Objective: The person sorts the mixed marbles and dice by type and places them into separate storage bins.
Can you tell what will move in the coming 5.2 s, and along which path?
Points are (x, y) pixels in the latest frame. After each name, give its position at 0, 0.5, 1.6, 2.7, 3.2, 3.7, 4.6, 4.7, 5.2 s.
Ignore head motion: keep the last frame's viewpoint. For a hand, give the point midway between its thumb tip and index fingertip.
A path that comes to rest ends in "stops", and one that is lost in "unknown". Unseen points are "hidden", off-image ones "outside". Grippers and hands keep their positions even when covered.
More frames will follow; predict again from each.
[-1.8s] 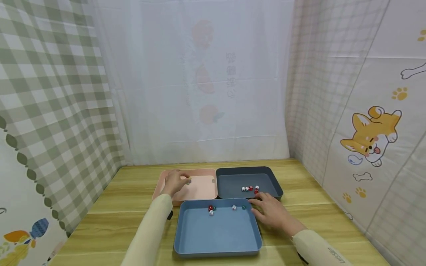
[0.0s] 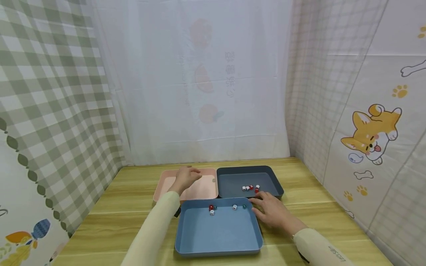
teal glass marble: (244, 207) (244, 207) (244, 207) (244, 207) (242, 206) (238, 200) hidden hidden hidden
left hand: (205, 175) (219, 179) (246, 202) (248, 212) (247, 208) (243, 202) (226, 186) (225, 185) (209, 179)

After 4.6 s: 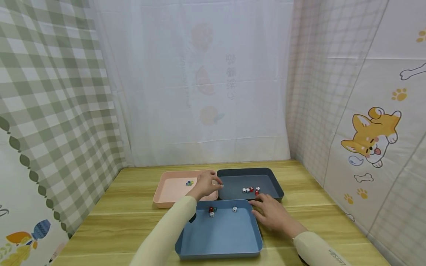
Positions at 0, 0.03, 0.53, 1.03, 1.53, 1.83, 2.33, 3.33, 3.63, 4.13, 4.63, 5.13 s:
left hand: (227, 188) (226, 187) (210, 181) (197, 180) (191, 184) (190, 182) (189, 184) (186, 212) (185, 218) stops

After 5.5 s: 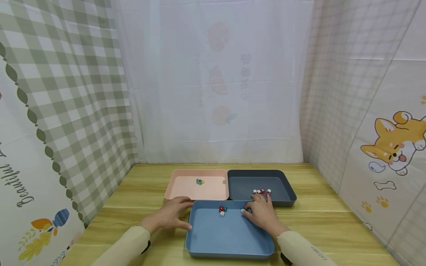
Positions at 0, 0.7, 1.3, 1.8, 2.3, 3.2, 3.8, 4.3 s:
white die: (243, 211) (243, 210) (254, 191) (275, 186) (274, 188) stops
right hand: (249, 214) (248, 212) (260, 196) (280, 189) (280, 190) (274, 187) (247, 183) (227, 203)

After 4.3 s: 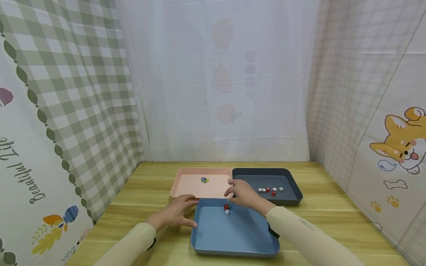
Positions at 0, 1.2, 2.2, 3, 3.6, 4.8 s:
white die: (227, 212) (225, 215) (250, 181) (280, 189) (277, 192) (278, 192)
right hand: (232, 201) (229, 217) (256, 184) (286, 190) (284, 191) (280, 189)

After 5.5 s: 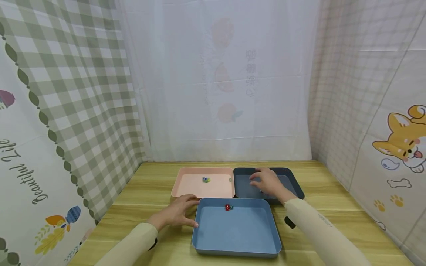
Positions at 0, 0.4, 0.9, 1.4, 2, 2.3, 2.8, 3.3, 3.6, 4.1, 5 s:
red die: (228, 207) (228, 207) (228, 207) (226, 209) (229, 195) (247, 180) (276, 180) (289, 188) (288, 189) hidden hidden
right hand: (255, 184) (233, 201) (234, 210) (231, 213) (234, 199) (252, 185) (281, 184) (295, 192) (295, 191) (291, 186) (272, 190)

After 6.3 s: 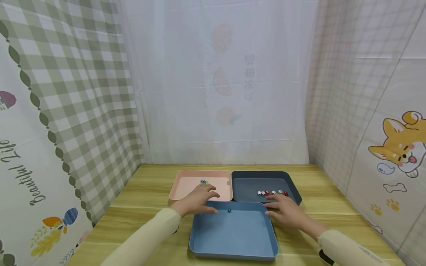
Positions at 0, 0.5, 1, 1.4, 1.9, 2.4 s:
left hand: (222, 207) (228, 207) (231, 213) stops

